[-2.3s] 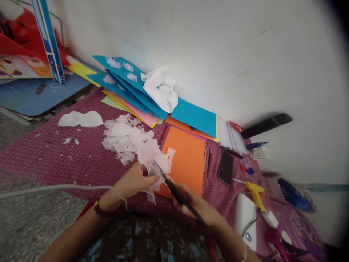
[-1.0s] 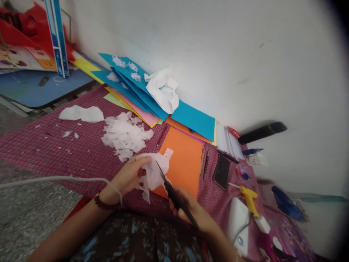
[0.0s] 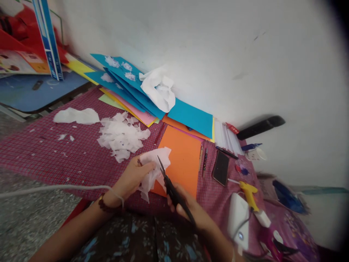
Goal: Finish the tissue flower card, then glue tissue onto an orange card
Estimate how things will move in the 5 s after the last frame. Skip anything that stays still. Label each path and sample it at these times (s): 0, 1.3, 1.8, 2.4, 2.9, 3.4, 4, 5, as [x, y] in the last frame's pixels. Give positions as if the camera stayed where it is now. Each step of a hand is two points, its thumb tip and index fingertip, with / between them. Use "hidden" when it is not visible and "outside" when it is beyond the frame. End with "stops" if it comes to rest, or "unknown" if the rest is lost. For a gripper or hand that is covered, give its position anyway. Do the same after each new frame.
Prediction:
black-handled scissors: [172, 191] [160, 178] [136, 157] [134, 155] [135, 151] [139, 150] [138, 153] [168, 159]
white tissue sheet: [154, 167] [144, 178] stops
white tissue strip: hidden [108, 157] [97, 150] [94, 129] [109, 140] [108, 134] [114, 135] hidden
left hand: [158, 165]/[158, 163] [120, 150]/[116, 148] [106, 144]/[103, 146] [96, 126]/[96, 122] [114, 137]/[113, 139] [107, 133]/[103, 133] [116, 134]/[111, 135] [142, 143]/[143, 128]
right hand: [174, 206]/[165, 191] [160, 194]/[152, 177] [132, 168]/[135, 161] [133, 166]/[134, 162] [132, 158]/[133, 154] [138, 157]/[136, 152] [133, 165]/[134, 156] [184, 171]/[158, 169]

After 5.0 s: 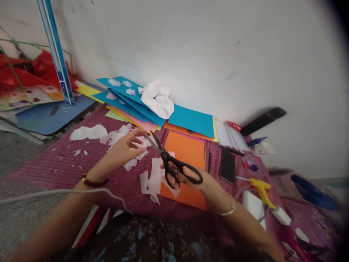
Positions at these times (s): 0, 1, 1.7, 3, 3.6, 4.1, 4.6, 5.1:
black-handled scissors: [171, 161] [205, 185] [162, 170] [145, 154] [145, 154] [152, 160] [151, 157] [155, 159]
white tissue strip: hidden [174, 158] [129, 153] [104, 140] [113, 152] [110, 143] [121, 151] [118, 147]
left hand: [146, 149]/[146, 136] [175, 160]/[169, 161] [129, 156]/[132, 149] [104, 144]/[104, 137] [113, 154]/[119, 148] [111, 146]/[115, 140] [120, 155]/[125, 150] [118, 149]/[121, 148]
right hand: [186, 170]/[164, 172] [215, 198]/[196, 191] [170, 181]/[153, 174] [149, 158]/[145, 161] [151, 157]/[145, 163] [159, 164]/[153, 170] [160, 158]/[150, 167] [166, 163]/[156, 171]

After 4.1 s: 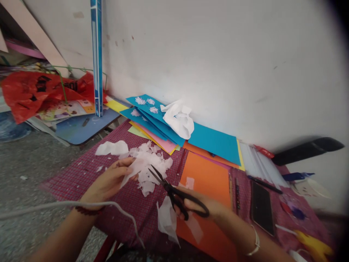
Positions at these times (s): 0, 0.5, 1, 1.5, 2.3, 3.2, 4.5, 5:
black-handled scissors: [175, 193] [174, 189] [179, 193] [173, 187] [170, 189] [171, 184] [173, 182] [200, 182]
white tissue strip: [134, 169] [143, 177] [141, 172] [145, 180] [141, 175] [138, 173] [140, 167] hidden
left hand: [135, 173]/[139, 164] [142, 182]/[146, 175] [141, 175]/[143, 173] [145, 184]/[149, 180] [146, 171]/[145, 175] [143, 170]/[138, 169] [143, 168]/[138, 169] [129, 167]/[129, 159]
right hand: [186, 204]/[175, 204] [188, 195]/[172, 200] [195, 204]/[179, 207] [186, 195]/[175, 199] [174, 205]/[161, 189] [172, 193]/[165, 185] [173, 192]/[167, 182] [206, 193]/[194, 188]

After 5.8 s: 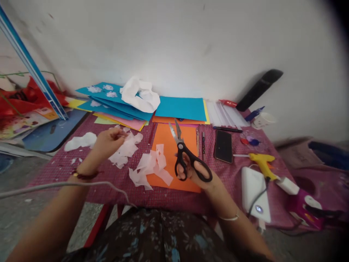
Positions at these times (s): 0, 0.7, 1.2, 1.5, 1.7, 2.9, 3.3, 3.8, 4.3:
black-handled scissors: [185, 153] [189, 153] [170, 162] [139, 167] [133, 162] [129, 148] stops
white tissue strip: [153, 160] [167, 156] [119, 143] [91, 147] [89, 147] [85, 140] [85, 137] [92, 136] [82, 134]
left hand: [126, 139]/[127, 138] [164, 159]/[158, 161] [119, 150]/[113, 143] [102, 158]/[98, 142] [100, 160]/[94, 146] [99, 149]/[98, 151] [101, 143]/[100, 144] [108, 144]/[107, 145] [98, 141]/[98, 139]
right hand: [195, 163]/[180, 159] [194, 162]/[181, 157] [176, 169]/[164, 164] [145, 174]/[142, 177] [135, 169]/[135, 173] [126, 151]/[133, 158] [131, 154]/[134, 160] stops

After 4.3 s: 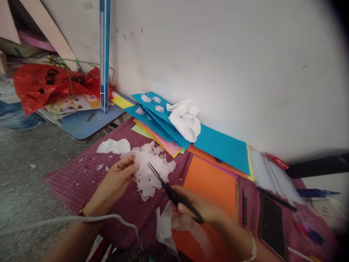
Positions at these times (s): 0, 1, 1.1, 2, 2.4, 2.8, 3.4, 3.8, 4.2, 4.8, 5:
black-handled scissors: [172, 194] [176, 186] [180, 188] [251, 252] [261, 259] [263, 255] [191, 216] [172, 189] [169, 183] [170, 194] [168, 191]
white tissue strip: [200, 236] [200, 236] [200, 236] [200, 236] [204, 240] [220, 226] [164, 181] [150, 171] [136, 176] [138, 174] [139, 175]
left hand: [141, 165]/[139, 160] [143, 163]/[143, 153] [142, 164]/[143, 154] [195, 204]/[199, 198] [200, 226]/[202, 230] [221, 224]/[215, 217] [164, 182]/[162, 151] [151, 171]/[153, 146] [142, 171]/[139, 173] [143, 171]/[139, 174] [145, 171]/[141, 174]
right hand: [180, 209]/[168, 201] [188, 198]/[176, 200] [195, 201]/[178, 203] outside/[233, 250] outside/[242, 261] outside/[240, 244] [192, 246]/[176, 199] [171, 203]/[165, 188] [169, 196]/[165, 183] [172, 216]/[162, 191] [168, 208]/[162, 190]

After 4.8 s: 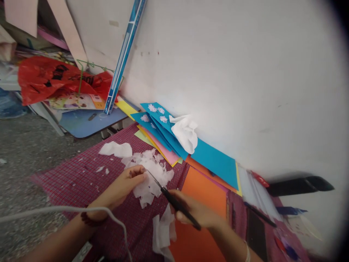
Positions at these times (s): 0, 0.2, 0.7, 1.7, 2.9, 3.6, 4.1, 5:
black-handled scissors: [173, 200] [170, 197] [173, 194] [177, 196] outside [181, 216] [176, 202] [175, 201]
white tissue strip: hidden hidden hidden hidden [203, 207] [152, 195] [146, 190] [151, 185]
left hand: [149, 176]/[144, 179] [152, 176]/[146, 179] [142, 176]/[137, 179] [147, 173]/[142, 180] [198, 202]/[196, 204] [158, 188]/[151, 185] [151, 186]/[145, 192] [156, 181]/[153, 188]
right hand: [178, 220]/[163, 198] [173, 213]/[163, 197] [179, 210]/[167, 197] [186, 211]/[172, 203] outside/[237, 261] [185, 237]/[169, 207] [181, 219]/[168, 201] [173, 217]/[167, 201]

